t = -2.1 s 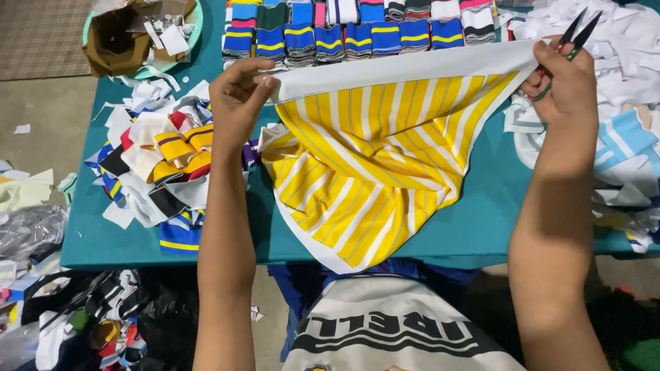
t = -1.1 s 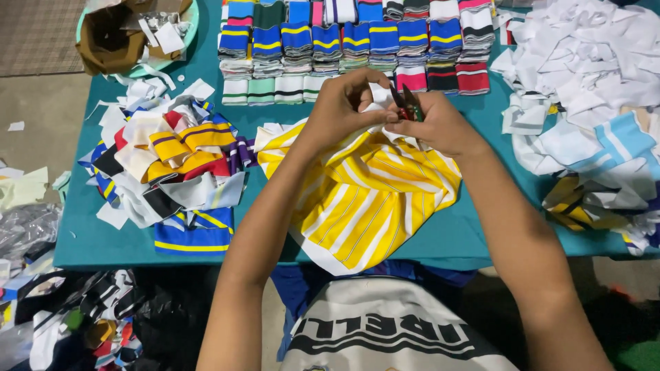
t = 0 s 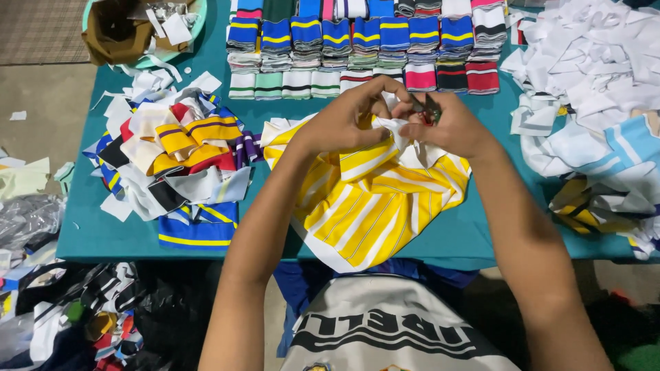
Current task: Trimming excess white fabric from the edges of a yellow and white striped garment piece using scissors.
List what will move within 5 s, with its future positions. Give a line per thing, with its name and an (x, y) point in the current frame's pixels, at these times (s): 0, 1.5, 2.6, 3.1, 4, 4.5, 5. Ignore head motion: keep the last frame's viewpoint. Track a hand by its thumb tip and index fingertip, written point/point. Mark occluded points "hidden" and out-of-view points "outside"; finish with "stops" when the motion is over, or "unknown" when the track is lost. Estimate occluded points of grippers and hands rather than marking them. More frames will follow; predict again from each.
yellow and white striped fabric: (369, 191) (349, 146) (341, 146) (368, 98) (388, 125) (372, 145) (369, 139)
small thread snip scissors: (427, 111) (473, 134) (434, 120) (581, 81) (576, 108) (499, 151) (436, 176)
left hand: (386, 135)/(409, 99) (416, 186)/(433, 200) (329, 170)/(328, 139) (335, 125)/(341, 100) (287, 136)/(294, 123) (304, 194)/(299, 150) (359, 178)/(342, 195)
right hand: (396, 131)/(395, 117) (430, 131)/(444, 158) (413, 112)/(440, 82) (517, 86)/(535, 102) (557, 90)/(560, 103) (482, 168)/(485, 144) (424, 184)/(423, 170)

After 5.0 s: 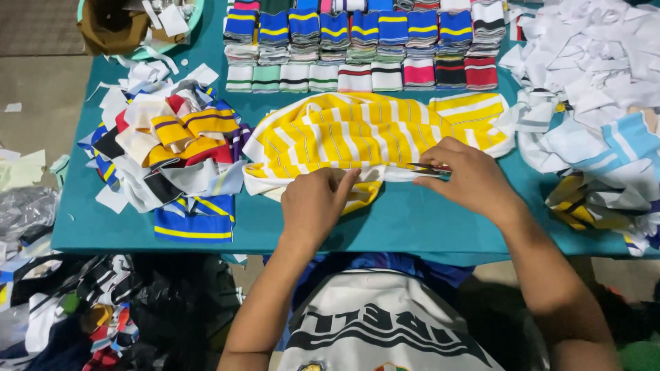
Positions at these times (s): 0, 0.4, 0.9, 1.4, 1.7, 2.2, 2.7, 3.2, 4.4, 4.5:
yellow and white striped fabric: (366, 134) (363, 125) (340, 124) (324, 130) (334, 118) (343, 122) (346, 120) (351, 118) (350, 113) (350, 113)
small thread snip scissors: (433, 171) (433, 142) (465, 137) (402, 150) (419, 136) (449, 123) (455, 123) (457, 123) (435, 123) (436, 123)
left hand: (355, 174)/(339, 190) (343, 131)/(339, 152) (369, 125)/(369, 127) (387, 59)/(383, 67) (395, 81)/(374, 107) (408, 111)/(374, 106) (414, 112)/(389, 114) (405, 117)/(386, 124) (401, 111)/(371, 115) (403, 108)/(375, 113)
right hand: (421, 180)/(420, 165) (429, 132)/(416, 130) (453, 117)/(442, 114) (381, 146)/(375, 140) (395, 130)/(419, 92) (414, 116)/(425, 128) (423, 110)/(434, 122) (427, 110)/(435, 119) (416, 117)/(411, 141) (417, 116)/(410, 140)

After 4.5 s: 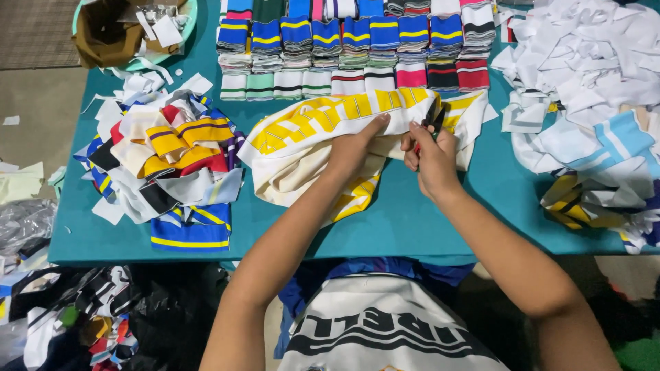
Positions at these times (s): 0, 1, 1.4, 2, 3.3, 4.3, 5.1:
small thread snip scissors: (430, 126) (396, 144) (395, 147) (402, 141) (402, 139) (405, 139) (409, 136)
left hand: (397, 111)/(370, 117) (395, 106)/(368, 120) (393, 104)/(370, 118) (406, 123)/(374, 115) (408, 116)/(379, 112) (410, 117)/(378, 117) (420, 129)/(393, 123)
right hand: (411, 119)/(406, 143) (404, 129)/(379, 140) (406, 128)/(378, 142) (408, 127)/(391, 145) (409, 125)/(396, 143) (410, 124)/(401, 143) (414, 120)/(401, 137)

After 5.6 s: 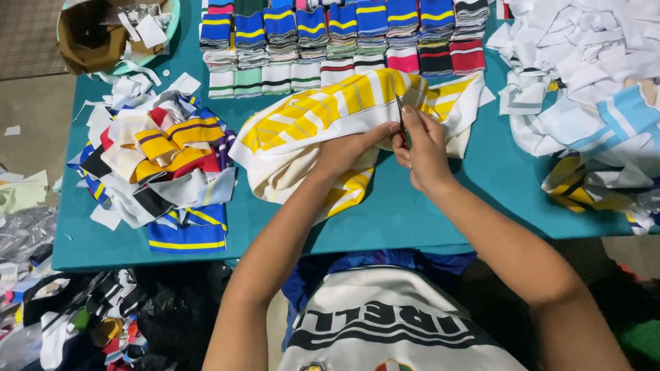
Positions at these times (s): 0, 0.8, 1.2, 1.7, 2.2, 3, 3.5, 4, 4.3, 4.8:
yellow and white striped fabric: (345, 113) (345, 107) (338, 116) (343, 109) (336, 128) (371, 115) (351, 138) (355, 127) (356, 114) (357, 104)
small thread snip scissors: (402, 124) (396, 133) (423, 104) (507, 64) (469, 111) (482, 118) (491, 122) (421, 166) (419, 127) (418, 110)
left hand: (413, 117)/(383, 112) (395, 109)/(360, 106) (391, 128)/(353, 111) (357, 180)/(344, 147) (294, 136)/(301, 123) (303, 174)/(304, 158) (361, 219)/(380, 216) (374, 175)/(350, 167) (351, 135)/(346, 135) (364, 118)/(356, 125)
right hand: (406, 106)/(394, 127) (396, 108)/(390, 138) (393, 123)/(422, 75) (488, 53)/(488, 38) (452, 121)/(450, 109) (601, 33)/(597, 26) (471, 147)/(482, 102) (422, 171)/(416, 162) (412, 129)/(408, 119) (405, 96)/(400, 99)

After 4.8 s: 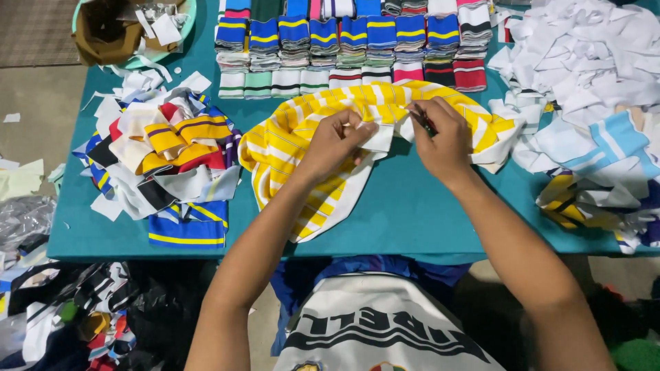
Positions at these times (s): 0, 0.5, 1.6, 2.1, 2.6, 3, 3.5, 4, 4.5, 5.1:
yellow and white striped fabric: (366, 113) (354, 121) (357, 134) (357, 136) (355, 144) (359, 135) (358, 121) (357, 116) (359, 111) (363, 114)
small thread snip scissors: (424, 123) (446, 143) (438, 156) (475, 142) (450, 144) (459, 145) (438, 134) (430, 127) (405, 135) (420, 122)
left hand: (372, 127)/(364, 133) (399, 144)/(402, 135) (423, 169)/(414, 158) (436, 168)/(419, 133) (397, 187)/(396, 188) (401, 150)/(390, 135) (388, 122)/(389, 117) (403, 160)/(395, 139) (364, 120)/(364, 111) (356, 100)/(355, 106)
right hand: (412, 108)/(407, 111) (430, 128)/(421, 129) (433, 136)/(416, 131) (478, 121)/(462, 117) (443, 119)/(428, 115) (453, 117)/(434, 116) (431, 110)/(415, 108) (425, 109)/(412, 107) (393, 123)/(398, 121) (406, 114)/(402, 103)

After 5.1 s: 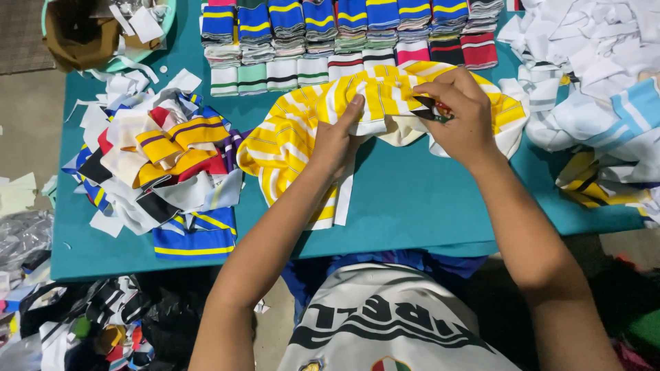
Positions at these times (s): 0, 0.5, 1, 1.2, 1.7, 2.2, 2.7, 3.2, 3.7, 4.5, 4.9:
yellow and white striped fabric: (371, 105) (367, 92) (366, 92) (362, 94) (365, 94) (363, 98) (363, 97) (365, 97) (364, 97) (368, 100) (369, 101)
small thread snip scissors: (434, 110) (478, 80) (447, 101) (437, 108) (399, 122) (403, 117) (402, 117) (404, 115) (406, 115) (411, 116) (412, 116)
left hand: (365, 92)/(361, 96) (358, 94)/(337, 83) (376, 101)/(355, 89) (383, 97)/(358, 90) (388, 104)/(363, 94) (397, 106)/(369, 108) (399, 109)/(371, 111) (401, 115)/(376, 106) (401, 116)/(376, 103) (401, 124)/(381, 106) (400, 126)/(379, 108)
right hand: (418, 101)/(414, 91) (481, 69)/(470, 58) (472, 70)/(457, 58) (444, 86)/(423, 105) (407, 94)/(388, 136) (413, 96)/(399, 128) (411, 98)/(400, 126) (412, 92)/(400, 121) (415, 92)/(402, 121) (420, 85)/(407, 111) (419, 88)/(401, 108)

